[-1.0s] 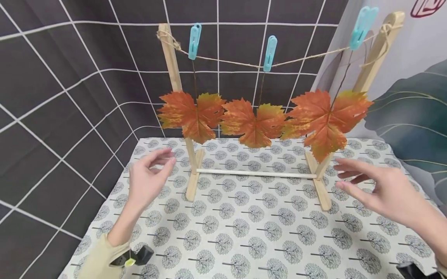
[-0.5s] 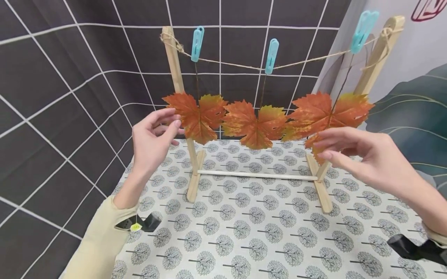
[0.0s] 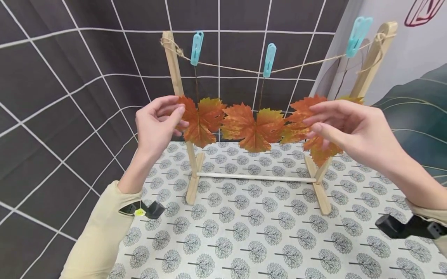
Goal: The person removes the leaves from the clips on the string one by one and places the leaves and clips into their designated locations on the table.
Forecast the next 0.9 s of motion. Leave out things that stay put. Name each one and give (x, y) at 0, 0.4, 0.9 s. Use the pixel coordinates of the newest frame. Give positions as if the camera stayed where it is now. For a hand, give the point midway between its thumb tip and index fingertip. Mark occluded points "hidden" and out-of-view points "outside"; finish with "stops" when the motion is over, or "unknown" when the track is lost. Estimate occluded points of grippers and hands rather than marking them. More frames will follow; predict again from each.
left hand: (184, 103) (188, 95) (191, 87)
right hand: (317, 120) (295, 103) (271, 82)

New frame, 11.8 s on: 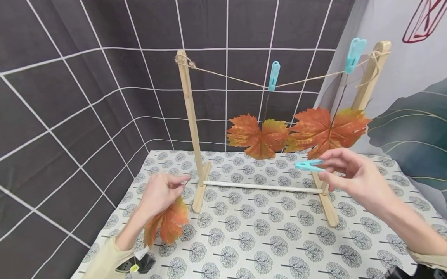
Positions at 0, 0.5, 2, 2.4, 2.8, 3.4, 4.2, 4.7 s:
orange maple leaf: (168, 222) (167, 229) (173, 240) (176, 242) (179, 244) (181, 245) stops
light blue clothespin: (309, 165) (317, 183) (320, 216) (317, 221) (317, 223) (315, 231) (313, 237) (313, 238)
left hand: (188, 184) (189, 191) (197, 204) (200, 207) (204, 209) (208, 213) (211, 218) (211, 221)
right hand: (324, 169) (331, 189) (332, 222) (330, 227) (330, 231) (326, 239) (321, 243) (321, 244)

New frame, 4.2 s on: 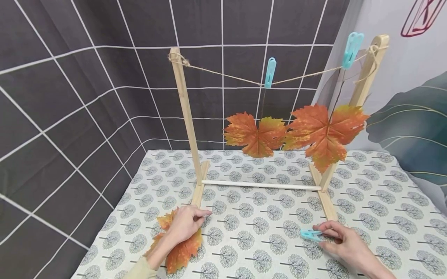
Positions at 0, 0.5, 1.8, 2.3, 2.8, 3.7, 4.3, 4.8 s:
left hand: (210, 218) (210, 221) (210, 208) (212, 182) (220, 165) (238, 135) (246, 120) (252, 114)
right hand: (320, 241) (320, 242) (318, 227) (313, 207) (312, 189) (304, 144) (302, 110) (300, 90)

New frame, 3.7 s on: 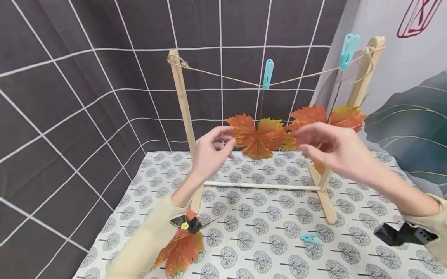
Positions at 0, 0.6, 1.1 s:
left hand: (237, 135) (245, 121) (251, 115)
right hand: (302, 144) (300, 110) (298, 90)

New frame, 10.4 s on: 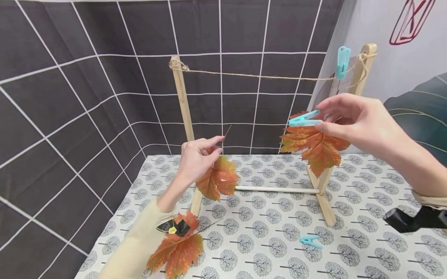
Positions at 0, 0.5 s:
right hand: (322, 119) (326, 128)

